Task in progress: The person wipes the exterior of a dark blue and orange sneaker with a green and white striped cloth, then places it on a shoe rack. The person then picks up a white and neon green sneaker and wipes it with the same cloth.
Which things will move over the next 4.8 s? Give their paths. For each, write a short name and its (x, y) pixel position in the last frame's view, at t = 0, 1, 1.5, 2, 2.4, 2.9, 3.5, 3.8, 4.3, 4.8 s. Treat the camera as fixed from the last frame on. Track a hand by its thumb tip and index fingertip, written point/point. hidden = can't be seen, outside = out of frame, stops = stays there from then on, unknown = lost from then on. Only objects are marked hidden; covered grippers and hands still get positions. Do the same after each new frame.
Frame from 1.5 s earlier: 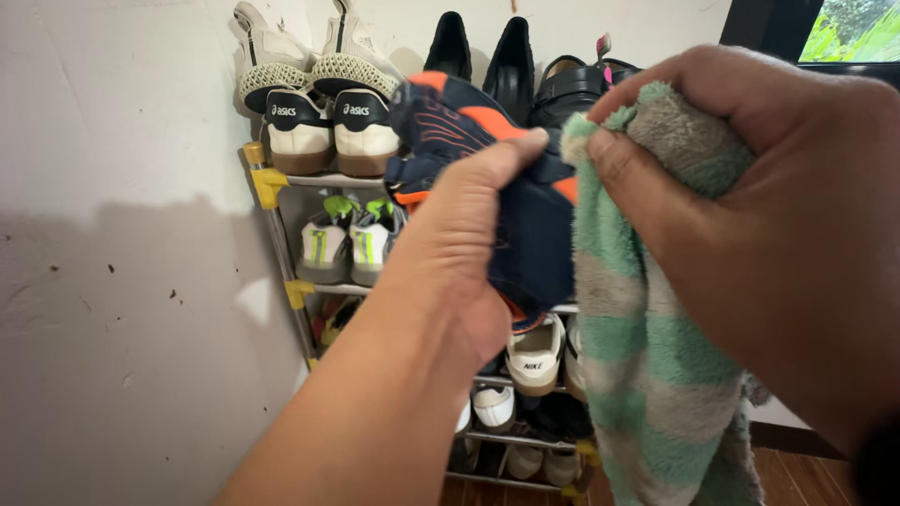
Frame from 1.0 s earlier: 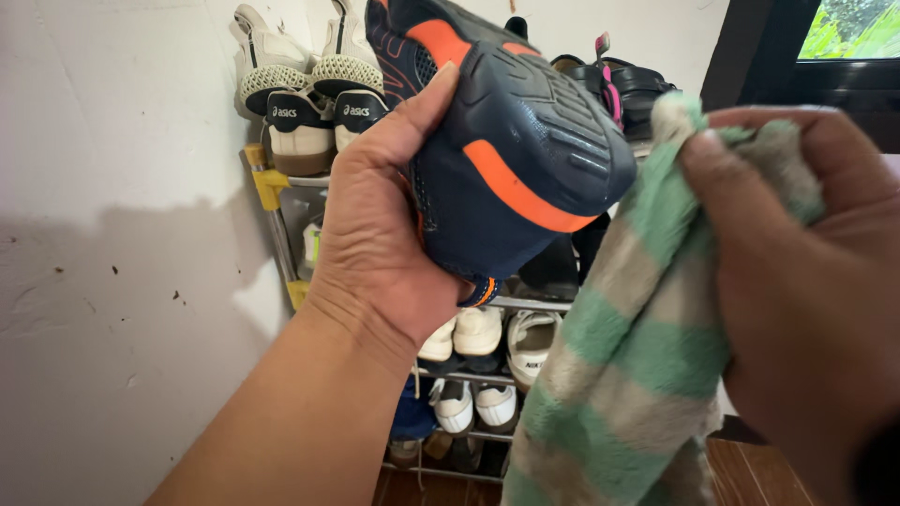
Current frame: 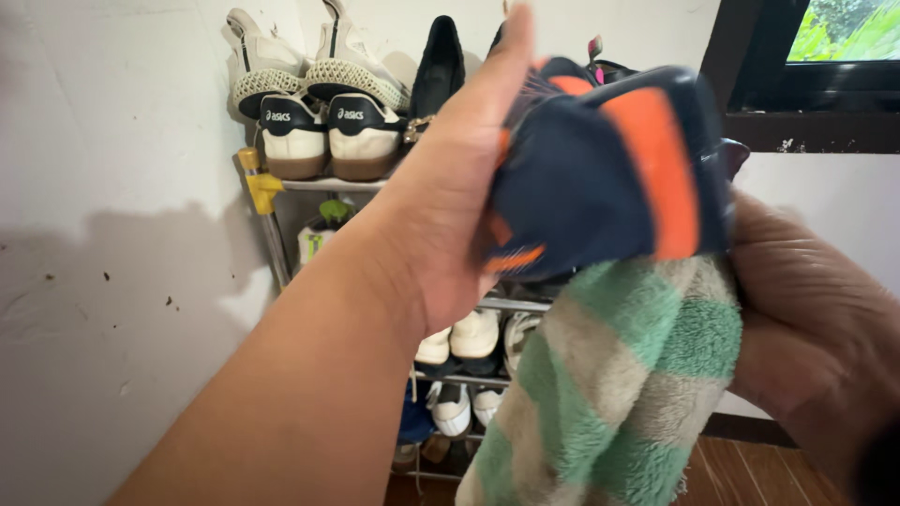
dark blue and orange sneaker: (598, 176) (572, 284) (542, 300) (543, 318) (533, 330) (509, 344) (494, 367) (495, 362) stops
green and white striped cloth: (619, 372) (696, 337) (659, 337) (661, 327) (665, 304) (647, 338) (645, 355) (646, 351) (666, 333) (654, 330)
left hand: (505, 18)/(600, 87) (691, 168)/(607, 207) (535, 91)/(554, 177) (512, 110)/(542, 187) (525, 123)/(569, 200) (492, 136)/(539, 219) (529, 164)/(563, 259) (531, 158)/(554, 234) (535, 159)/(563, 243) (545, 146)/(576, 234)
right hand: (699, 152)/(619, 192) (741, 174)/(689, 210) (602, 246)/(605, 216) (591, 202)/(598, 185) (595, 158)/(600, 142) (572, 199)/(566, 186) (576, 221)/(569, 199) (568, 207)/(573, 192) (592, 186)/(590, 183) (581, 187)/(579, 169)

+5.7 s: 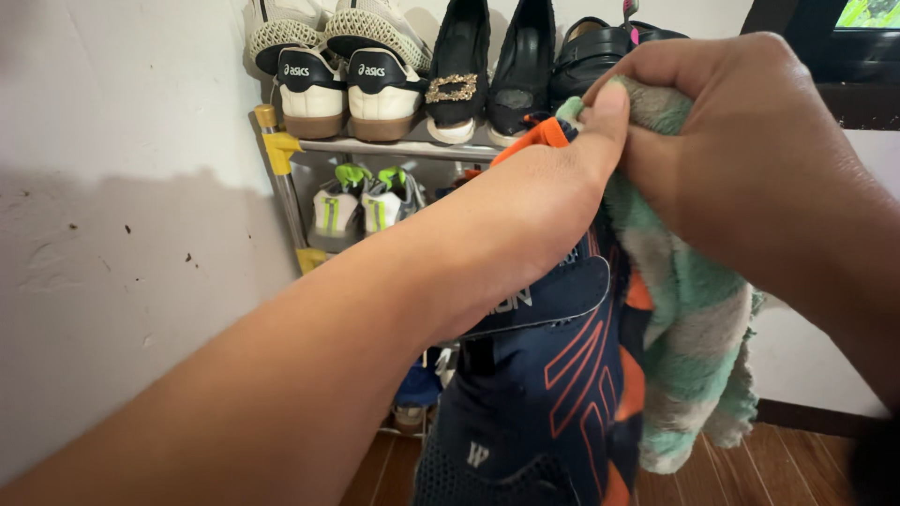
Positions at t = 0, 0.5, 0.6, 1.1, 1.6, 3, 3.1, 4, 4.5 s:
dark blue and orange sneaker: (541, 344) (530, 345) (532, 351) (514, 340) (524, 339) (540, 338) (546, 339) (525, 297) (476, 254)
green and white striped cloth: (689, 295) (661, 310) (667, 303) (632, 312) (662, 303) (595, 296) (590, 214) (593, 308) (636, 350)
left hand: (602, 101)/(616, 182) (574, 85)/(584, 150) (602, 111)/(611, 188) (536, 117)/(529, 172) (564, 116)/(573, 195) (511, 148)/(529, 209) (547, 140)/(563, 216) (422, 132)/(469, 181) (363, 134)/(395, 189)
right hand: (602, 134)/(599, 111) (579, 162)/(581, 149) (588, 140)/(587, 122) (570, 179)/(569, 156) (594, 167)/(597, 140) (546, 220)/(551, 195) (547, 208)/(562, 182) (546, 222)/(552, 193) (635, 218)/(628, 228)

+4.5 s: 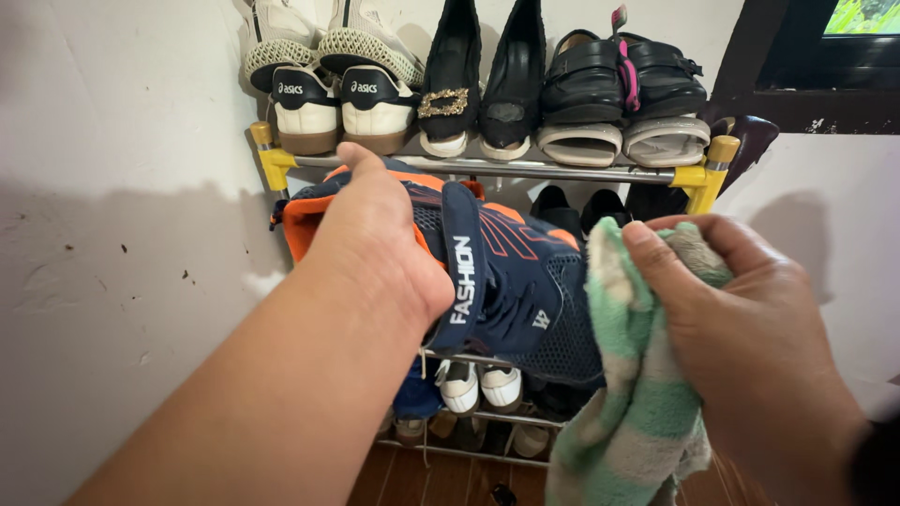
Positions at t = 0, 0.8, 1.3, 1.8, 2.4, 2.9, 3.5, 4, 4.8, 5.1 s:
dark blue and orange sneaker: (478, 267) (504, 214) (510, 219) (539, 223) (533, 225) (531, 256) (517, 228) (488, 179) (483, 183) (493, 185)
green and white striped cloth: (640, 365) (663, 321) (665, 334) (670, 336) (679, 330) (678, 336) (682, 311) (667, 306) (652, 324) (697, 322)
left hand: (364, 150)/(397, 203) (481, 25)/(553, 113) (483, 55)/(547, 121) (488, 4)/(574, 185) (485, 149)/(497, 174) (498, 154)/(533, 198) (531, 138)/(557, 168) (567, 142)/(601, 195) (571, 150)/(598, 209) (553, 143)/(597, 202)
right hand: (637, 232)/(630, 241) (683, 188)/(705, 174) (640, 216)/(686, 176) (663, 207)/(696, 180) (676, 210)/(719, 188) (646, 226)/(682, 191) (631, 210)/(636, 184) (627, 182)/(635, 175) (614, 193)/(612, 178) (646, 195)/(643, 180)

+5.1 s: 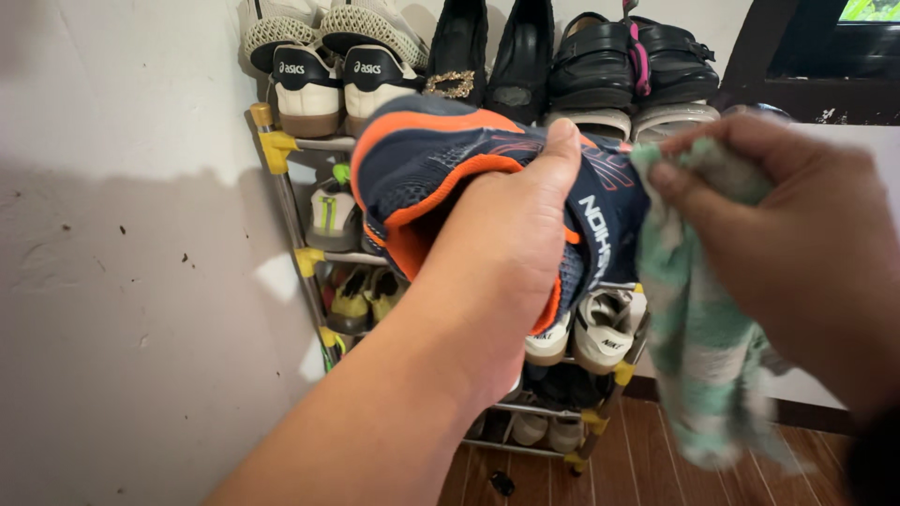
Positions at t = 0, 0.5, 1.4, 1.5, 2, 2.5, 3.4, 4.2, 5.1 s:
dark blue and orange sneaker: (499, 169) (541, 214) (519, 210) (518, 208) (513, 183) (524, 212) (524, 216) (563, 235) (550, 232)
green and white striped cloth: (703, 309) (688, 319) (723, 330) (725, 331) (700, 301) (728, 333) (699, 319) (720, 304) (708, 308)
left hand: (562, 124)/(605, 186) (549, 135)/(588, 179) (509, 115)/(557, 148) (510, 117)/(557, 153) (582, 154)/(600, 209) (521, 119)/(567, 155) (528, 118)/(561, 159) (586, 153)/(610, 209) (553, 141)/(579, 185)
right hand: (654, 180)/(651, 166) (663, 195)/(658, 187) (686, 209)/(684, 202) (688, 200)/(687, 194) (610, 182)/(599, 167) (680, 204)/(677, 195) (663, 207)/(657, 197) (605, 180)/(595, 166) (618, 187)/(614, 173)

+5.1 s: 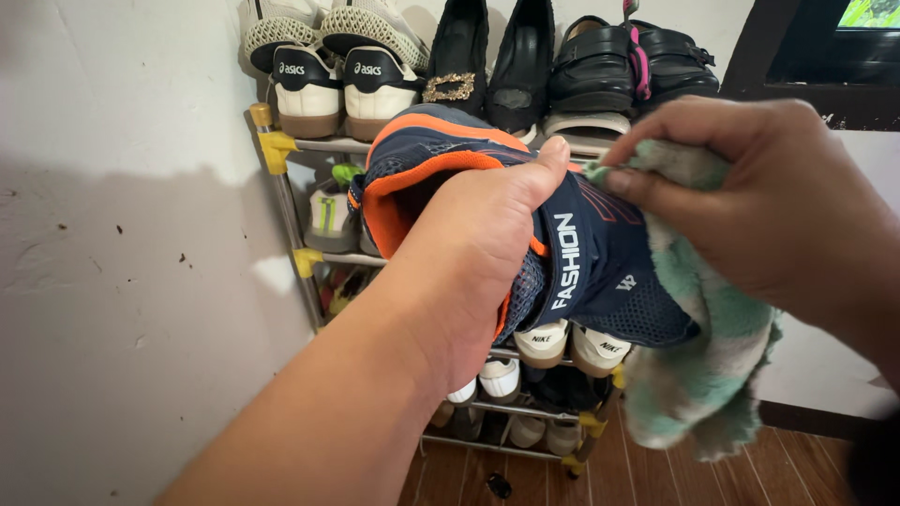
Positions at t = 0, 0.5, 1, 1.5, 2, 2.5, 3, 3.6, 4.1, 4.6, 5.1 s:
dark blue and orange sneaker: (548, 232) (534, 226) (511, 215) (442, 225) (441, 221) (424, 214) (427, 198) (438, 218) (506, 221) (441, 220) (509, 224)
green and white striped cloth: (706, 309) (674, 310) (696, 314) (637, 337) (628, 338) (622, 348) (620, 334) (619, 331) (590, 352) (633, 336) (596, 364)
left hand: (553, 141)/(578, 186) (542, 128)/(569, 177) (474, 122)/(523, 146) (521, 141)/(573, 191) (518, 134)/(591, 187) (502, 124)/(570, 178) (512, 111)/(582, 168) (512, 136)/(580, 188) (452, 124)/(542, 160) (515, 132)/(560, 187) (432, 135)/(515, 150)
right hand: (617, 188)/(613, 174) (621, 191)/(620, 181) (655, 177)/(648, 174) (564, 172)/(574, 157) (561, 173)/(573, 145) (575, 197)/(576, 166) (557, 159)/(568, 133) (555, 163)/(566, 138) (551, 215)/(554, 183) (564, 162)/(576, 131) (551, 230)/(557, 201)

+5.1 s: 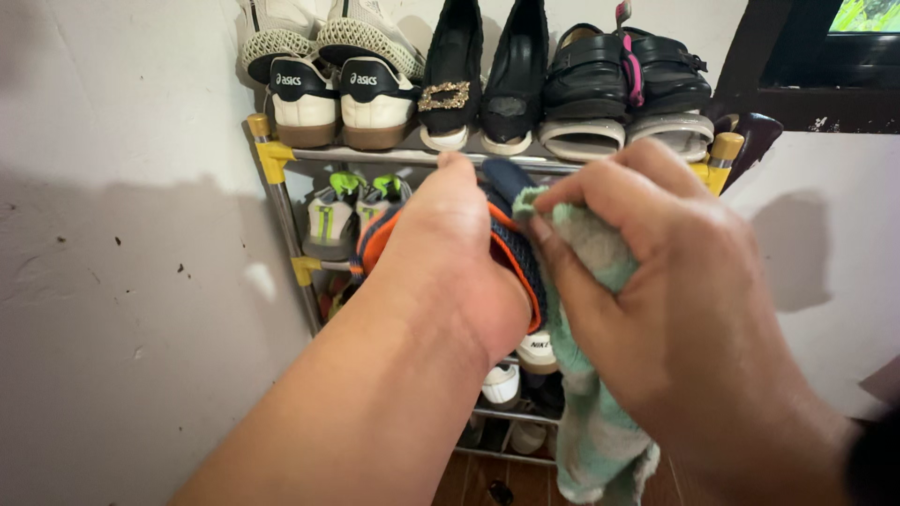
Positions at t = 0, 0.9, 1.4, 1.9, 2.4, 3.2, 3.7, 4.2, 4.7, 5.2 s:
dark blue and orange sneaker: (506, 232) (507, 238) (434, 241) (516, 230) (549, 259) (521, 245) (585, 281) (521, 209) (564, 196) (605, 228)
green and white striped cloth: (591, 372) (585, 371) (644, 360) (603, 365) (637, 373) (592, 386) (686, 336) (600, 370) (621, 366) (690, 307)
left hand: (429, 144)/(511, 159) (457, 169)/(515, 163) (511, 161)/(595, 183) (460, 153)/(523, 146) (517, 177)/(580, 176) (482, 186)/(526, 163) (517, 154)/(639, 188) (429, 136)/(540, 133) (422, 121)/(565, 127) (526, 41)/(681, 140)
right hand: (546, 239)/(551, 211) (548, 257)/(546, 224) (544, 182)/(558, 149) (549, 215)/(561, 191) (550, 196)/(562, 164) (556, 258)/(558, 223) (552, 186)/(566, 155) (565, 260)/(563, 229) (596, 253)/(603, 233) (596, 124)/(601, 114)

